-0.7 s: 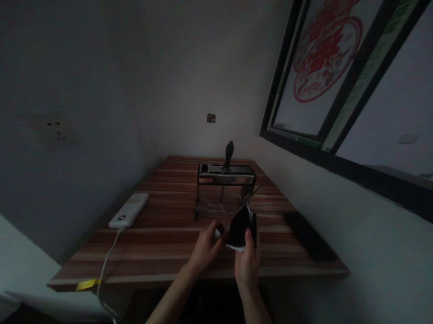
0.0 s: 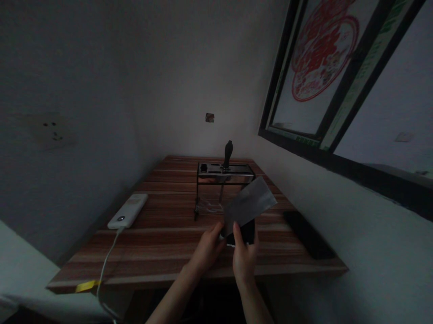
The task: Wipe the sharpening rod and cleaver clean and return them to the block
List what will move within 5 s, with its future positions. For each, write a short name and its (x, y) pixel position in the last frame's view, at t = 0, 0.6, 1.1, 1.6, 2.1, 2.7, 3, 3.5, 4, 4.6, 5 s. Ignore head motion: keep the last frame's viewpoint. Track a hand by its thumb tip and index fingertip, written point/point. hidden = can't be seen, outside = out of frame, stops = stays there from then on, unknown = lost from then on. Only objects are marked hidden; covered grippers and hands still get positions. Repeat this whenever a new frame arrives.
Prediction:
steel cleaver: (246, 205) (240, 203) (237, 201) (238, 203) (240, 200) (235, 194) (235, 192) (227, 202) (228, 201) (235, 192) (232, 197)
black and white wiping cloth: (244, 230) (243, 228) (241, 225) (280, 220) (220, 218) (219, 211) (226, 200) (241, 179) (246, 176) (222, 205) (215, 216)
left hand: (222, 242)/(228, 231) (224, 237)/(227, 232) (223, 235)/(224, 228) (227, 233)/(222, 227) (215, 237)/(217, 233) (215, 234)/(216, 235) (219, 232)/(217, 224) (219, 231)/(217, 227) (221, 231)/(217, 227) (215, 233)/(215, 229) (213, 235)/(215, 233)
right hand: (236, 226)/(245, 215) (239, 220)/(241, 210) (241, 215)/(241, 206) (277, 227)/(291, 218) (216, 235)/(209, 216) (211, 228)/(206, 211) (218, 215)/(213, 200) (234, 192)/(230, 178) (238, 188)/(236, 173) (215, 221)/(209, 206) (210, 234)/(203, 217)

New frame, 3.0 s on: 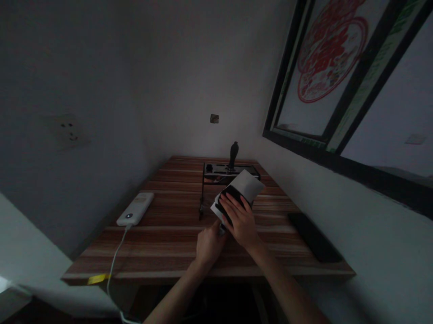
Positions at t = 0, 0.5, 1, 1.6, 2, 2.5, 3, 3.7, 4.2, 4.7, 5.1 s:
steel cleaver: (239, 193) (232, 202) (233, 201) (240, 193) (237, 198) (238, 194) (233, 200) (233, 201) (233, 200) (235, 195) (236, 196)
black and white wiping cloth: (231, 200) (246, 179) (251, 177) (227, 205) (220, 216) (224, 208) (236, 192) (251, 176) (237, 192) (220, 213) (220, 214)
left hand: (224, 232)/(222, 224) (224, 231)/(221, 227) (225, 230)/(221, 227) (220, 233)/(220, 229) (218, 235)/(219, 233) (219, 233)/(220, 233) (225, 230)/(222, 226) (225, 230)/(221, 225) (225, 231)/(222, 226) (218, 234)/(219, 235) (220, 233)/(220, 232)
right hand: (224, 215)/(219, 200) (239, 193)/(236, 179) (243, 188)/(241, 174) (220, 221)/(215, 206) (215, 234)/(209, 216) (218, 226)/(212, 211) (230, 207)/(225, 193) (244, 187)/(242, 173) (231, 206)/(227, 191) (215, 228)/(208, 212) (214, 230)/(207, 214)

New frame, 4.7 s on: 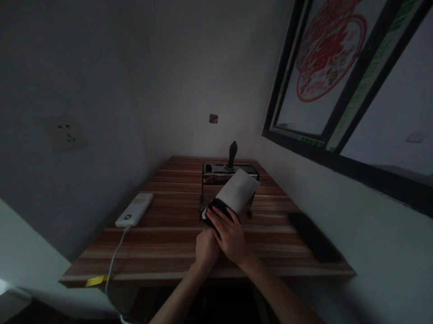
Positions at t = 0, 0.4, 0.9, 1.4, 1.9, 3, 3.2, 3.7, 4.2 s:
black and white wiping cloth: (219, 213) (219, 214) (227, 201) (244, 176) (245, 177) (220, 216) (221, 213) (231, 197) (246, 176)
left hand: (218, 234)/(218, 236) (219, 234)/(219, 233) (223, 231)/(221, 224) (224, 230)/(220, 227) (224, 231)/(221, 227) (216, 236)/(218, 230) (216, 235)/(218, 232) (223, 233)/(220, 225) (223, 233)/(220, 227)
right hand: (214, 229)/(207, 212) (213, 231)/(206, 215) (221, 217)/(214, 204) (237, 191)/(234, 176) (238, 192)/(234, 176) (213, 238)/(208, 219) (214, 236)/(208, 217) (225, 215)/(219, 199) (239, 191)/(236, 175)

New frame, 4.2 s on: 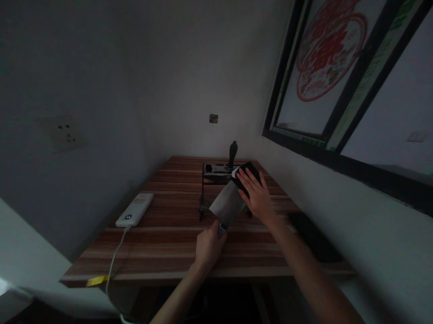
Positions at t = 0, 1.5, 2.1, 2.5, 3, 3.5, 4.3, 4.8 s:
steel cleaver: (231, 201) (236, 196) (238, 191) (232, 201) (232, 200) (230, 202) (233, 193) (236, 189)
black and white wiping cloth: (246, 176) (219, 213) (226, 203) (234, 190) (249, 174) (245, 179) (221, 211) (225, 202)
left hand: (223, 232)/(221, 227) (218, 236)/(220, 234) (222, 231)/(221, 227) (225, 232)/(221, 226) (225, 231)/(221, 226) (225, 231)/(221, 226) (215, 235)/(217, 238) (220, 230)/(220, 225)
right hand: (240, 191)/(237, 174) (213, 236)/(207, 217) (220, 222)/(213, 206) (229, 206)/(223, 191) (243, 187)/(238, 173) (239, 195)/(235, 179) (216, 232)/(208, 216) (220, 222)/(213, 206)

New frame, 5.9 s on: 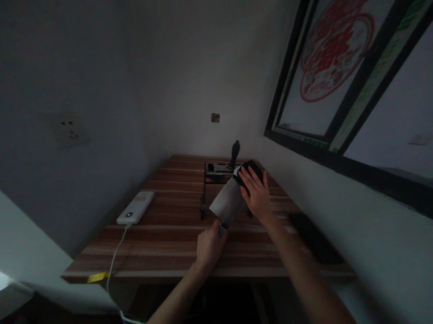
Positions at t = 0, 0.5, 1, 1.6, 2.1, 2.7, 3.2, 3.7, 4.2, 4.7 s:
steel cleaver: (231, 200) (227, 202) (235, 193) (237, 190) (227, 202) (231, 200) (236, 191) (236, 194) (238, 192) (229, 203)
black and white wiping cloth: (249, 173) (239, 186) (233, 194) (225, 203) (237, 184) (248, 174) (232, 196) (222, 210) (224, 205) (241, 184)
left hand: (225, 229)/(221, 226) (225, 230)/(221, 225) (216, 233)/(218, 237) (221, 231)/(220, 228) (225, 230)/(221, 225) (225, 230)/(221, 226) (223, 231)/(220, 224) (217, 235)/(219, 240) (219, 231)/(221, 231) (226, 231)/(222, 225)
right hand: (242, 187)/(239, 172) (231, 202)/(228, 186) unknown

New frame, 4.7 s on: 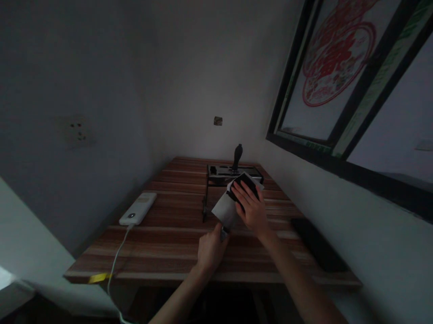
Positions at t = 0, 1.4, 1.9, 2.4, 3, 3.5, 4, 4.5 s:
steel cleaver: (231, 206) (238, 198) (239, 197) (231, 207) (235, 205) (241, 195) (238, 200) (240, 203)
black and white wiping cloth: (243, 187) (222, 216) (225, 210) (242, 189) (253, 180) (231, 203) (221, 218) (240, 200)
left hand: (227, 234)/(223, 228) (220, 239)/(222, 240) (222, 235)/(222, 234) (228, 235)/(223, 228) (229, 235)/(223, 228) (225, 236)/(223, 228) (222, 241)/(223, 243) (230, 236)/(225, 229)
right hand: (237, 203)/(232, 188) (217, 235)/(210, 220) (220, 228)/(213, 213) (237, 204)/(231, 190) (245, 193)/(241, 179) (226, 219)/(219, 207) (216, 237)/(209, 223) (236, 216)/(228, 203)

